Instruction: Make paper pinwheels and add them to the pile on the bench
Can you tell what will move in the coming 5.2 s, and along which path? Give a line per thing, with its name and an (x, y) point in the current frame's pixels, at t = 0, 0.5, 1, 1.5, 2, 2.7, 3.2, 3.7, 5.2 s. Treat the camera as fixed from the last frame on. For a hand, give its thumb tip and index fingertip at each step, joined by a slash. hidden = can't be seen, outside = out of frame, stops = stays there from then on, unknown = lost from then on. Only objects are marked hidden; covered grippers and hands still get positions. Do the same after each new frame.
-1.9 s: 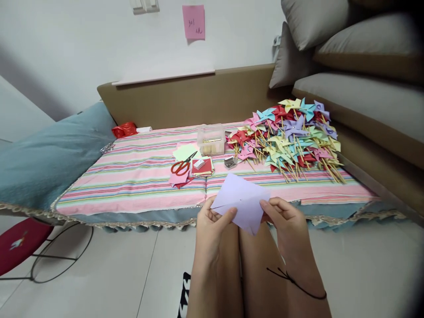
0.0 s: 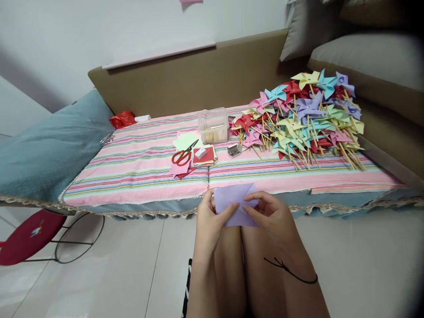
purple paper pinwheel sheet: (237, 203) (234, 201) (237, 201) (235, 203) (235, 204) (240, 226) (238, 226) (242, 228) (238, 226)
left hand: (239, 202)/(228, 193) (238, 200)/(223, 194) (238, 201)/(224, 192) (237, 202)/(223, 193) (236, 202)/(222, 191) (227, 197)/(231, 196) (230, 201)/(233, 208) (240, 219)/(232, 211) (238, 209)/(231, 210)
right hand: (243, 206)/(245, 201) (240, 201)/(255, 182) (245, 200)/(261, 181) (242, 201)/(260, 181) (241, 202)/(261, 181) (238, 223)/(241, 190) (242, 218)/(247, 186) (240, 217)/(246, 187) (238, 215)/(248, 186)

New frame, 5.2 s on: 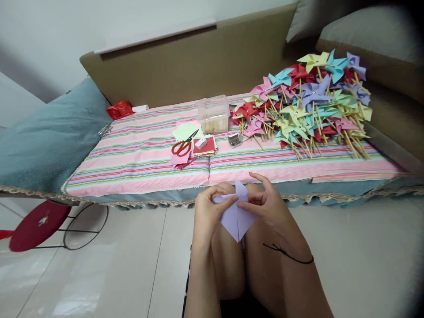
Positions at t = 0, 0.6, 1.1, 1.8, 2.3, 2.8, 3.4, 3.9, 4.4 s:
purple paper pinwheel sheet: (238, 212) (240, 196) (236, 196) (236, 194) (235, 198) (237, 198) (240, 195) (244, 190) (242, 190)
left hand: (238, 196)/(231, 197) (237, 195)/(220, 178) (233, 188)/(214, 177) (238, 191)/(218, 179) (234, 192)/(213, 177) (235, 192)/(217, 177) (223, 184)/(214, 173) (237, 200)/(238, 200) (238, 187)/(231, 185)
right hand: (239, 202)/(248, 174) (245, 189)/(257, 172) (239, 192)/(253, 172) (239, 190)/(255, 172) (237, 194)/(252, 173) (239, 193)/(254, 174) (245, 189)/(260, 174) stops

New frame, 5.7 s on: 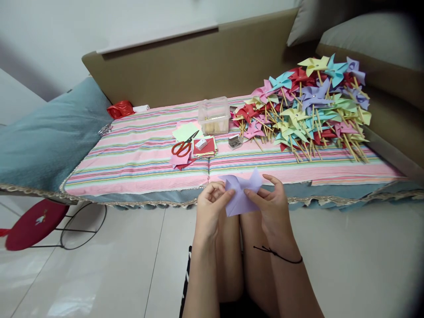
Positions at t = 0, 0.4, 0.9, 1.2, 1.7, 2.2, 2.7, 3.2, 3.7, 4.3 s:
purple paper pinwheel sheet: (241, 193) (243, 191) (242, 192) (242, 192) (240, 192) (240, 195) (239, 196) (236, 198) (223, 189) (229, 184)
left hand: (235, 190)/(225, 195) (233, 193)/(236, 190) (240, 192)/(228, 188) (242, 191)/(223, 188) (240, 190)/(218, 189) (238, 192)/(217, 184) (237, 195)/(215, 186) (236, 195)/(214, 184) (218, 184)/(204, 182) (226, 184)/(206, 184)
right hand: (245, 188)/(263, 176) (248, 187)/(266, 177) (244, 189)/(262, 177) (244, 191)/(261, 177) (244, 191)/(259, 175) (242, 191)/(259, 174) (241, 191)/(259, 173) (238, 195)/(254, 174) (239, 201)/(231, 199) (234, 190)/(236, 189)

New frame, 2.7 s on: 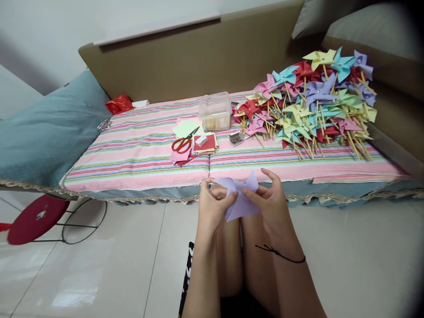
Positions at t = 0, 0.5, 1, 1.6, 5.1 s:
purple paper pinwheel sheet: (240, 193) (237, 195) (224, 186) (231, 180) (233, 171)
left hand: (238, 192)/(216, 183) (237, 192)/(215, 180) (219, 181)/(204, 179) (227, 181)/(207, 180) (233, 171)/(214, 164)
right hand: (243, 188)/(261, 170) (239, 192)/(255, 171) (241, 199)/(231, 196) (235, 187)/(237, 186) (233, 168)/(244, 155)

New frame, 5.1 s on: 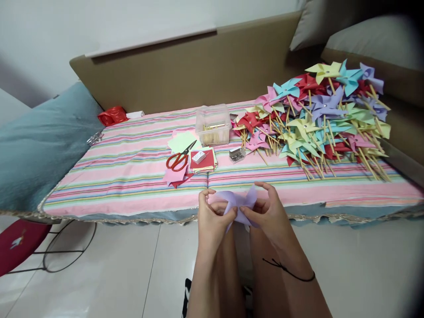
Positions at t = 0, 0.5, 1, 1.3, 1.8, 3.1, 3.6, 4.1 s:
purple paper pinwheel sheet: (238, 204) (218, 146) (220, 145) (218, 144) (217, 144) (223, 144) stops
left hand: (238, 206)/(215, 194) (215, 144)/(200, 146) (218, 143)/(203, 145) (215, 143)/(201, 145) (214, 142)/(200, 145) (220, 142)/(206, 143) stops
right hand: (238, 201)/(250, 182) (240, 151)/(238, 154) (238, 155)/(235, 158) (238, 156)/(234, 158) (238, 153)/(237, 158) (244, 156)/(246, 159) (242, 145)/(247, 147) (243, 148)/(244, 148)

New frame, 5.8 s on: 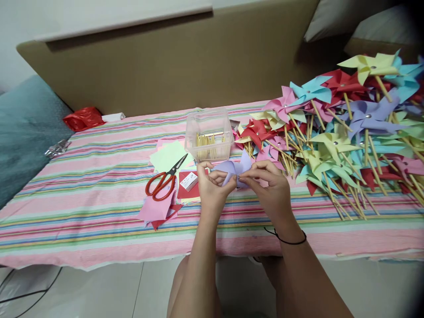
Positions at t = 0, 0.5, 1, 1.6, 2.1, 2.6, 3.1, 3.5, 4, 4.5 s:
right hand: (243, 175)/(239, 177) (242, 175)/(239, 176) (240, 176)/(241, 177) (245, 179)/(261, 160) (240, 180)/(260, 157) (241, 179)/(262, 157) (242, 178)/(262, 156) (241, 179)/(262, 156) (243, 177)/(264, 155) (241, 177)/(265, 147)

